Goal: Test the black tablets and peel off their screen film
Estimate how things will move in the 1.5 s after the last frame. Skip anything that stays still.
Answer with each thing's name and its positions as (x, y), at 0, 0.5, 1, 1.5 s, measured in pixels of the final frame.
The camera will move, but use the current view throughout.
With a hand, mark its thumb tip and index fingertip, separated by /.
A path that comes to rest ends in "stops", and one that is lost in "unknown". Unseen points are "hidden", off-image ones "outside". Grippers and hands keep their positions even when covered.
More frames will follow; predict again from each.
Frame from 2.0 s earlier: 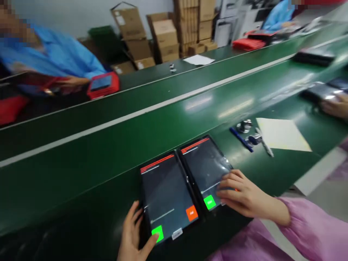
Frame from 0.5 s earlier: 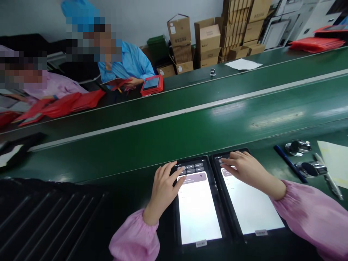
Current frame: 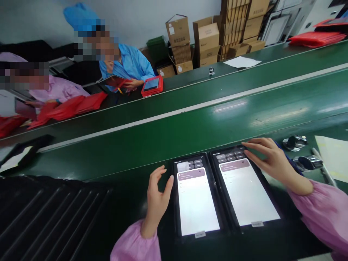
left hand: (172, 174)/(168, 168) (172, 161)/(169, 155) (183, 169)/(173, 156) (177, 179)/(170, 162)
right hand: (240, 151)/(236, 145) (245, 146)/(241, 138) (245, 156)/(241, 139) (252, 168)/(248, 149)

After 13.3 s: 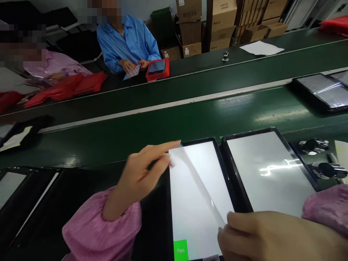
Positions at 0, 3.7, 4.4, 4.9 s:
black tablet: (198, 199) hidden (188, 166) (200, 169)

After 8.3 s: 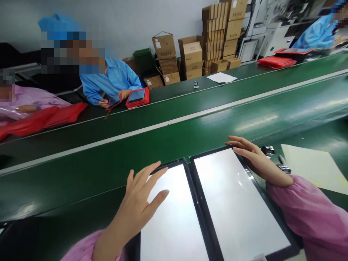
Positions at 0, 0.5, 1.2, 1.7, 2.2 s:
black tablet: (170, 217) (170, 217) (170, 217) (170, 236) (152, 140)
black tablet: (238, 204) (238, 204) (238, 204) (215, 157) (200, 127)
left hand: (163, 188)/(167, 172) (176, 200)/(178, 179) (129, 222)/(136, 203) (132, 229)/(138, 214) (143, 136)/(146, 142)
right hand: (232, 148)/(225, 139) (234, 157)/(226, 140) (267, 189)/(255, 178) unknown

